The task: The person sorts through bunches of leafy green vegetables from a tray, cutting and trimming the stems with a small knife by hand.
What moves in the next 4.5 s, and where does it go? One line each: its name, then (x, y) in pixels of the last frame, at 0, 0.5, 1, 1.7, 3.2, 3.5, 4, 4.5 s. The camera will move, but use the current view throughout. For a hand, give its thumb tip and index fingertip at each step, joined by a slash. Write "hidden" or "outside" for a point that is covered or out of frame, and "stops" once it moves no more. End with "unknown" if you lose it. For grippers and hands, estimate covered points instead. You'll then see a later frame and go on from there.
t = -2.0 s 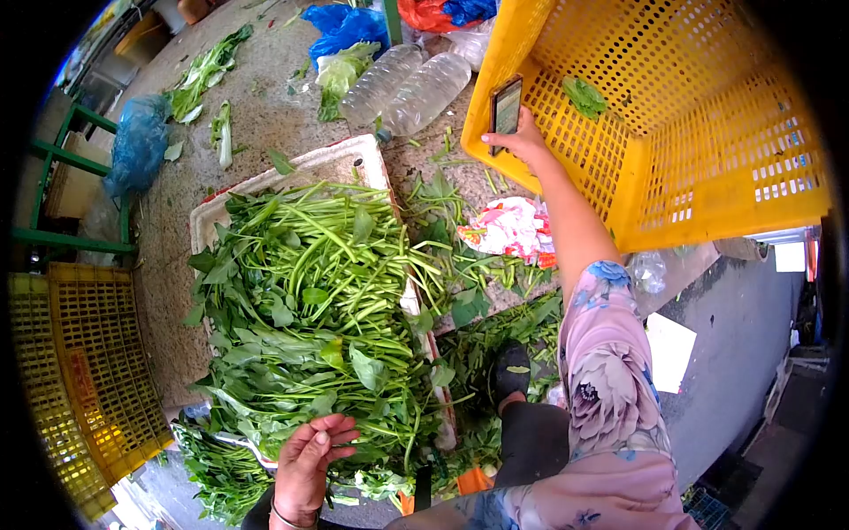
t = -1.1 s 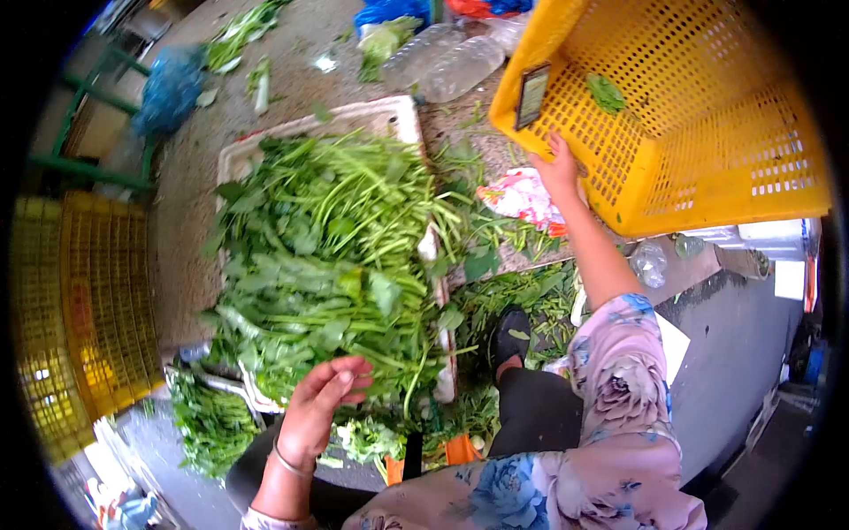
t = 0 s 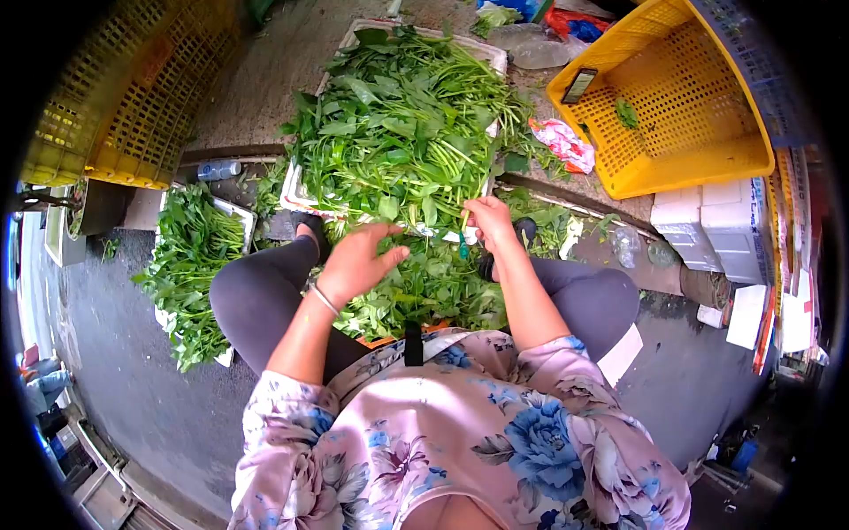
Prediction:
bunch of water spinach: hidden (465, 173) (426, 205) (377, 216) (405, 198) (397, 188) (389, 200) (341, 176)
left hand: (407, 253)/(397, 231) (445, 220)/(445, 214) (437, 210)/(433, 213) (384, 208)/(384, 199) (410, 184)/(412, 185) (401, 176)/(407, 171) (387, 199)/(389, 184) (366, 180)/(367, 174)
right hand: (464, 202)/(469, 209) (464, 222)/(475, 206) (444, 243)/(445, 247) (470, 153)/(470, 161) (416, 247)/(416, 263) (416, 296)/(422, 305) (469, 142)/(477, 125) (466, 140)/(467, 142)

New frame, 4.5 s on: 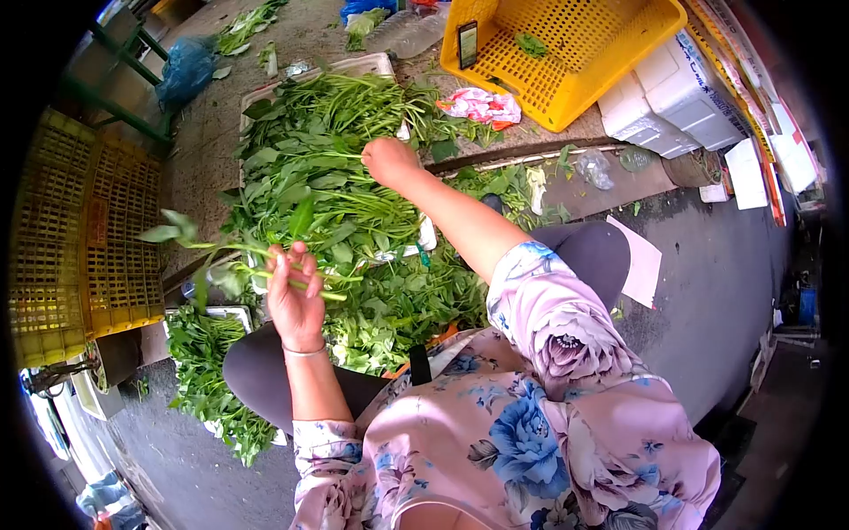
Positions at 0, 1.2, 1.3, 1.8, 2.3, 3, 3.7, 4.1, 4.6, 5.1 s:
bunch of water spinach: (259, 265) (323, 248) (329, 247) (321, 240) (271, 249) (312, 228) (295, 252) (273, 246) (281, 245) (306, 231)
left hand: (279, 257)/(278, 251) (353, 239)/(355, 238) (356, 240)/(359, 240) (347, 238)/(348, 227) (281, 242)/(281, 234) (346, 239)/(350, 240) (316, 237)/(319, 236) (309, 234)/(302, 227) (303, 238)/(298, 229) (330, 228)/(331, 223)
right hand: (370, 162)/(373, 163) (363, 249)/(364, 251) (374, 252)/(375, 253) (377, 185)/(352, 150) (355, 135)/(361, 128) (359, 236)/(356, 228) (434, 279)/(437, 263) (384, 178)/(388, 171) (352, 153)/(349, 152) (340, 228)/(337, 218)

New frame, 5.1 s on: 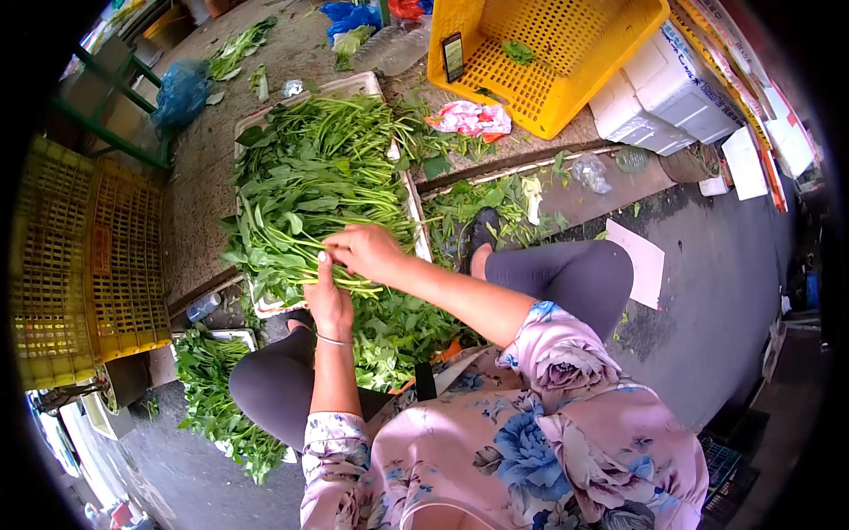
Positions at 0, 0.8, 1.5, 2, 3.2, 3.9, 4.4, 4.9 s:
bunch of water spinach: (299, 260) (290, 269) (307, 269) (331, 257) (283, 277) (290, 275) (301, 271) (302, 270)
left hand: (322, 255)/(323, 249) (321, 256)/(318, 252) (348, 263)/(350, 258) (379, 269)/(375, 255) (303, 264)/(303, 256) (322, 262)/(321, 259) (336, 261)/(333, 252) (345, 264)/(340, 258)
right hand: (332, 255)/(328, 245) (392, 245)/(379, 242) (378, 259)/(366, 278) (381, 251)/(385, 263) (373, 245)/(381, 228) (359, 226)/(368, 217) (363, 276)/(370, 276) (371, 264)/(372, 267)

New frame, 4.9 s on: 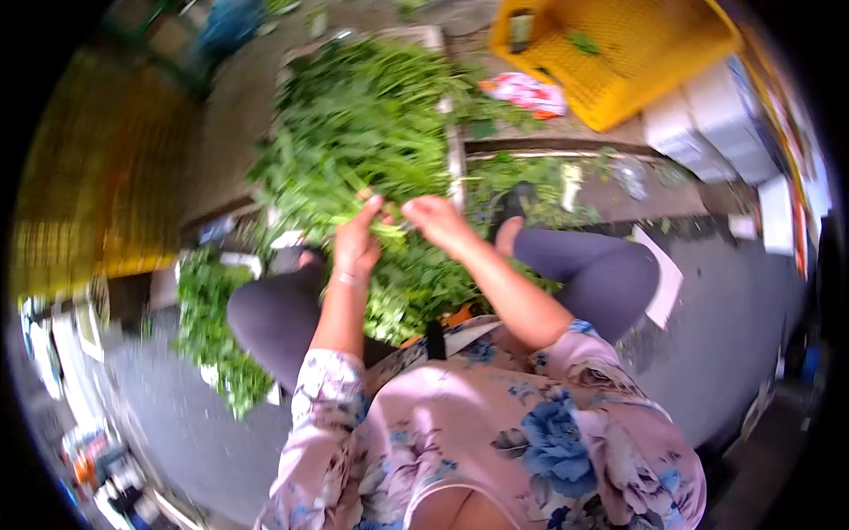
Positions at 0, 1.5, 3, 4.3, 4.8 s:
bunch of water spinach: (332, 199) (326, 195) (334, 190) (328, 184) (327, 178)
left hand: (378, 200)/(374, 194) (361, 192)/(364, 184) (360, 194)/(373, 190) (362, 198)/(359, 174) (369, 195)/(363, 180)
right hand: (405, 206)/(404, 211) (411, 160)/(413, 143) (373, 204)/(373, 192) (381, 159)/(383, 142) (386, 196)/(390, 188)

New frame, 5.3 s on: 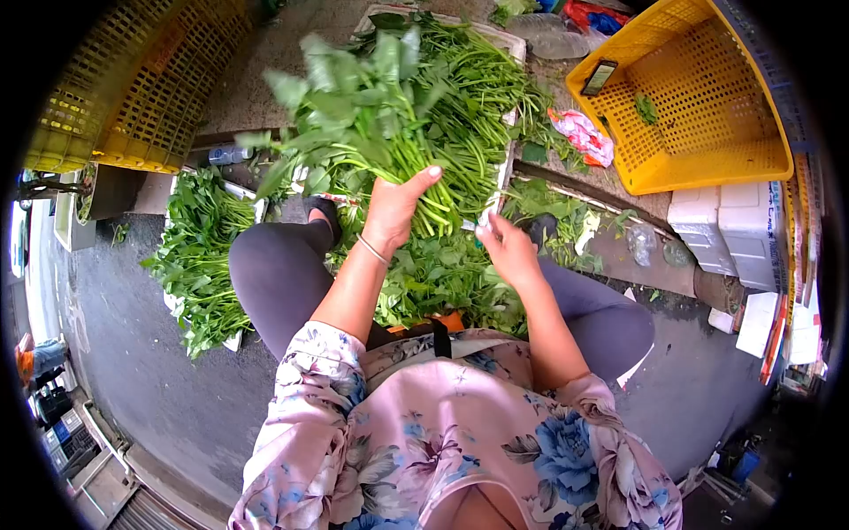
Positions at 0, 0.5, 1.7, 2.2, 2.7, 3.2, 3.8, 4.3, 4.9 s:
bunch of water spinach: (374, 139) (399, 159) (335, 128) (365, 51) (424, 59) (425, 57) (403, 65) (358, 65) (308, 60)
left hand: (435, 170)/(428, 156) (431, 176)/(442, 161) (364, 147)/(364, 135) (396, 70)/(394, 65) (437, 76)/(436, 71) (437, 75)/(431, 74) (432, 76)/(428, 76) (385, 86)/(387, 80) (346, 70)/(348, 66)
right hand: (478, 230)/(492, 213) (507, 180)/(482, 195) (591, 262)/(603, 227) (602, 253)/(603, 253) (582, 152)/(583, 157) (591, 68)/(588, 68) (527, 87)/(521, 84) (458, 46)/(448, 28) (492, 97)/(495, 101)

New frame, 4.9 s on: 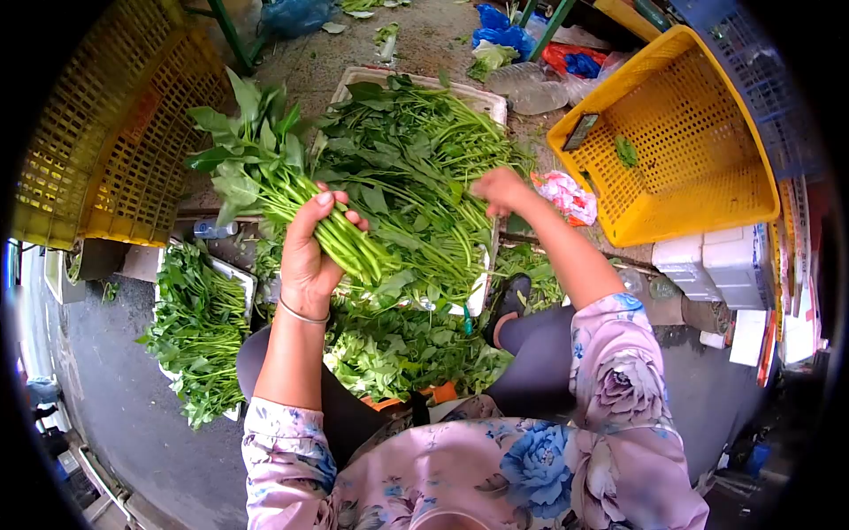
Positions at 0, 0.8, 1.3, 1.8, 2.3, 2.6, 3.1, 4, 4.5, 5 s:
bunch of water spinach: (285, 185) (301, 189) (298, 199) (291, 210) (302, 206) (314, 207) (313, 206) (295, 219) (297, 290) (343, 262)
small handful of water spinach stalks: hidden hidden hidden hidden hidden hidden hidden (424, 249) (444, 232) (413, 260)
left hand: (327, 198)/(328, 189) (319, 175)/(328, 179) (321, 183)/(323, 184) (313, 189)/(318, 187) (320, 191)/(322, 190) (333, 191)/(334, 190) (329, 192)/(332, 191) (314, 205)/(317, 202) (338, 294)/(339, 289) (391, 277)/(398, 275)
right hand: (476, 181)/(479, 182) (468, 140)/(466, 127) (469, 209)/(481, 203) (456, 228)/(467, 227) (457, 211)/(463, 211) (466, 229)/(470, 233) (468, 234)/(475, 238) (452, 268)/(462, 258) (468, 252)/(464, 257) (437, 288)/(434, 286)

